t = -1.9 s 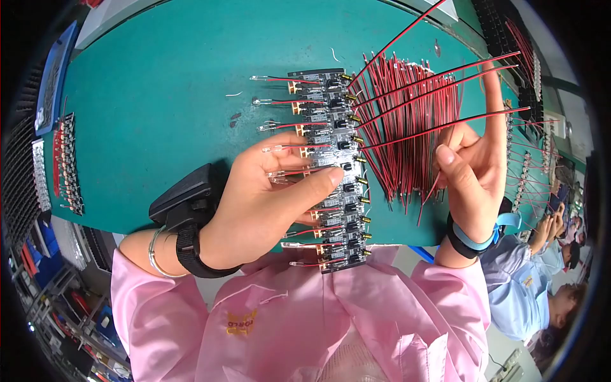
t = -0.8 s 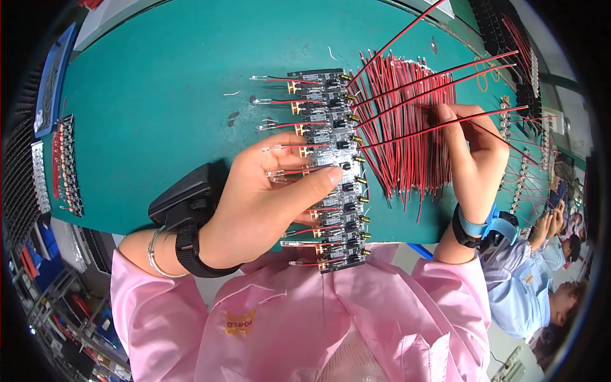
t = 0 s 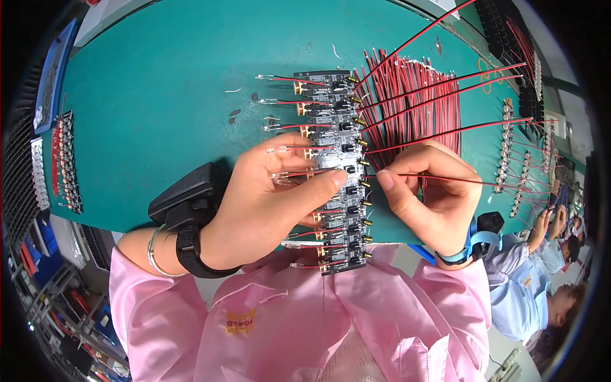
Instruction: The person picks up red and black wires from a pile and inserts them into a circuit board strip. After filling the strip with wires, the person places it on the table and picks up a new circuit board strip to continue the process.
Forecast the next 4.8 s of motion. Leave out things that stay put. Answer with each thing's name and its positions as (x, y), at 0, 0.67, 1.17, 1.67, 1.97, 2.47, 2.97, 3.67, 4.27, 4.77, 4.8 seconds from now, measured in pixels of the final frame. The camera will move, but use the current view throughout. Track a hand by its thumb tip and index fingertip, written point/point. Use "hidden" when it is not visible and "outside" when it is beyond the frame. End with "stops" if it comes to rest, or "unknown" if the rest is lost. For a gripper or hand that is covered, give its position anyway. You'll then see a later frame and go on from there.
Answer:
black circuit board strip: (341, 168) (343, 169) (339, 169) (338, 170) (339, 172) (339, 173) (329, 159) stops
red and black wire: (458, 180) (452, 202) (437, 232) (432, 232) (437, 229) (415, 202) (444, 98) (441, 100) (440, 98) stops
red and black wire: hidden hidden hidden hidden hidden hidden hidden hidden (392, 150) (434, 145) (442, 141)
left hand: (343, 172)/(337, 157) (347, 172)/(339, 159) (342, 174)/(335, 161) (342, 176)/(336, 159) (341, 180)/(340, 154) (339, 182)/(338, 156) (328, 157)/(324, 134) stops
right hand: (383, 181)/(391, 177) (383, 182)/(393, 175) (381, 185)/(387, 176) (376, 185)/(390, 183) (377, 188)/(391, 188) (374, 189)/(388, 185) (381, 174)/(382, 162) (385, 176)/(387, 164) (402, 161)/(406, 152) (435, 158)/(435, 150) (438, 155)/(439, 147)

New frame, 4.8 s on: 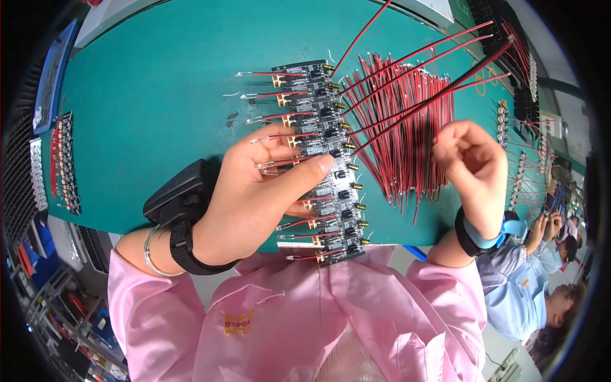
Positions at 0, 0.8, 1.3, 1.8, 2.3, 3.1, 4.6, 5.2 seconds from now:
red and black wire: (434, 96) (441, 121) (440, 117) (447, 124) (449, 135) (445, 125) (449, 132) (449, 131)
red and black wire: (436, 141) (456, 161) (449, 176) (442, 199) (443, 207) (461, 124) (470, 110) (439, 151)
left hand: (326, 158)/(322, 136) (331, 165)/(325, 146) (330, 163)/(329, 145) (332, 164)/(328, 147) (331, 167)/(327, 150) (327, 164)/(323, 145) (330, 164)/(326, 147) (333, 167)/(329, 151)
right hand: (433, 155)/(434, 146) (399, 176)/(429, 146) (373, 180)/(381, 172) (375, 187)/(386, 183) (375, 193)/(387, 192) (467, 133)/(455, 102) (451, 118)/(453, 119) (376, 183)/(383, 174)

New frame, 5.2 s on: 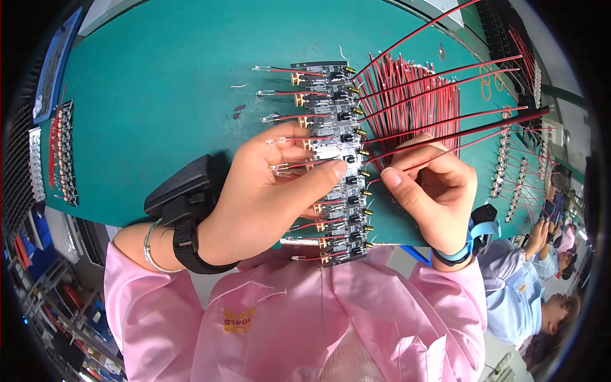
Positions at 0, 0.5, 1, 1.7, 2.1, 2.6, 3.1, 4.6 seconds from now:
black circuit board strip: (339, 162) (339, 161) (339, 161) (339, 161) (337, 157) (336, 154) (335, 152) (331, 147)
red and black wire: (458, 134) (459, 134) (460, 135) (458, 136) (428, 161) (442, 155) (450, 168) (458, 157)
red and black wire: (447, 153) (452, 173) (453, 186) (452, 203) (449, 188) (451, 173) (450, 170) (455, 157)
left hand: (343, 164)/(339, 148) (343, 164)/(338, 147) (343, 163)/(337, 145) (340, 162)/(336, 146) (341, 158)/(335, 139) (339, 152)/(329, 133) (337, 152)/(328, 129) (332, 144)/(328, 121)
right hand: (384, 182)/(391, 173) (381, 186)/(390, 178) (379, 189)/(390, 185) (379, 186)/(391, 184) (383, 188)/(394, 173) (391, 158)/(395, 147) (385, 166)/(383, 158) (446, 165)/(443, 148)

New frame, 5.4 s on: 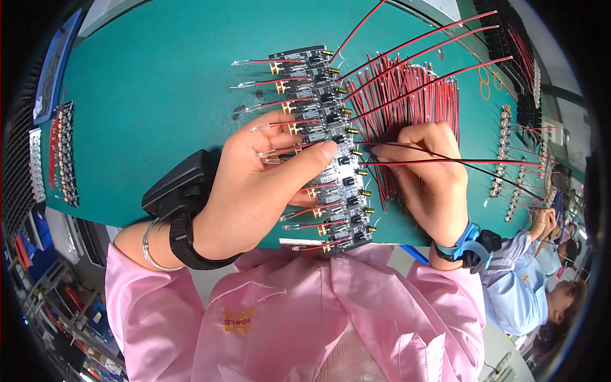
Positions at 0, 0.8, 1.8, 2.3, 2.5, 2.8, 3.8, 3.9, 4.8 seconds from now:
red and black wire: (453, 160) (458, 157) (455, 157) (456, 148) stops
red and black wire: (401, 153) (491, 174) (440, 184) (449, 163) (453, 168) (451, 172) (451, 199) (450, 205) (452, 213)
right hand: (398, 162)/(393, 149) (494, 169)/(502, 162) (410, 190)/(392, 173) (386, 182)/(392, 161) (380, 182)/(385, 163) (377, 185)/(385, 171) (379, 186)/(388, 182) stops

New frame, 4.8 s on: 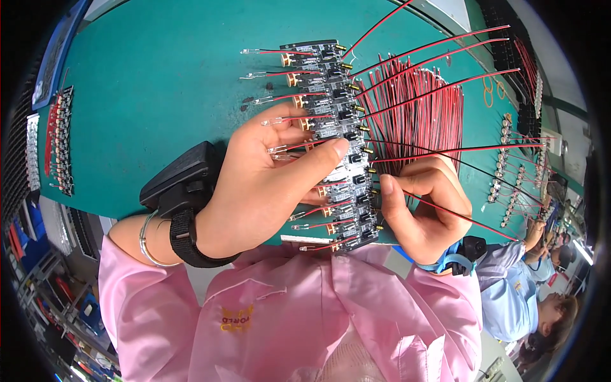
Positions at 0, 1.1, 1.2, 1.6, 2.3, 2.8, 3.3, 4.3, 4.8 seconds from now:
black circuit board strip: (341, 144) (340, 145) (342, 146) (343, 148) (342, 145) (338, 135) stops
red and black wire: (464, 162) (459, 161) (461, 164) (463, 168) (463, 164) (466, 150) stops
red and black wire: (460, 149) (457, 148) (458, 152) (458, 150) (463, 145) (465, 129) stops
red and black wire: (455, 214) (454, 212) (455, 215) (464, 193) (455, 191) (458, 179) stops
red and black wire: hidden hidden hidden hidden hidden (426, 148) (418, 142) (443, 148) (457, 165)
left hand: (342, 143)/(336, 120) (342, 147)/(338, 122) (344, 148)/(340, 123) (345, 146)/(341, 122) (344, 141)/(338, 118) (338, 134)/(332, 109) (336, 131)/(330, 104) stops
right hand: (381, 185)/(394, 182) (379, 182)/(395, 187) (381, 181)/(397, 188) (378, 185)/(395, 183) (392, 169)/(397, 164) (427, 148)/(430, 131) (413, 154)/(420, 140) (406, 189)/(406, 164) (401, 199)/(401, 182)

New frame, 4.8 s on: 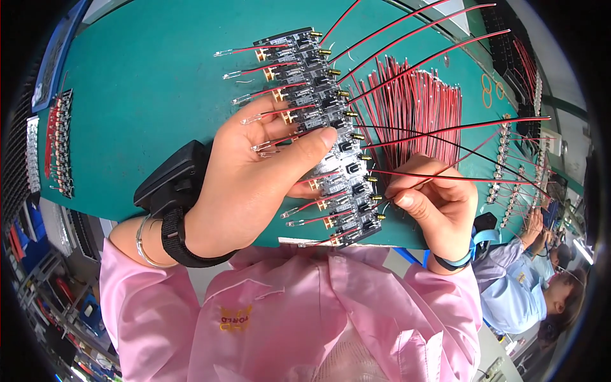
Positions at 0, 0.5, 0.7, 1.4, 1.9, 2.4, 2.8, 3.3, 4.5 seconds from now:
black circuit board strip: (330, 135) (332, 135) (332, 138) (332, 138) (332, 138) (333, 138) (327, 137) (325, 134) (350, 136)
red and black wire: (462, 147) (463, 150) (462, 152) (462, 153) (462, 154) (462, 154) (457, 156) (459, 159) (470, 157)
red and black wire: (459, 127) (460, 129) (459, 132) (460, 134) (461, 135) (461, 134) (459, 132) (461, 123) (471, 119)
red and black wire: (456, 179) (457, 180) (456, 183) (456, 183) (456, 184) (457, 183) (453, 184) (458, 181) (471, 177)
red and black wire: (453, 166) (453, 172) (455, 179) (458, 180) (457, 187) (459, 188) (453, 183) (477, 190) (506, 163)
right hand: (397, 201)/(397, 184) (388, 205)/(392, 192) (391, 200)/(403, 190) (389, 196)/(401, 186) (388, 195)/(401, 184) (389, 194)/(400, 184) (389, 194)/(401, 184) (468, 190)/(470, 177) (489, 163)/(492, 158)

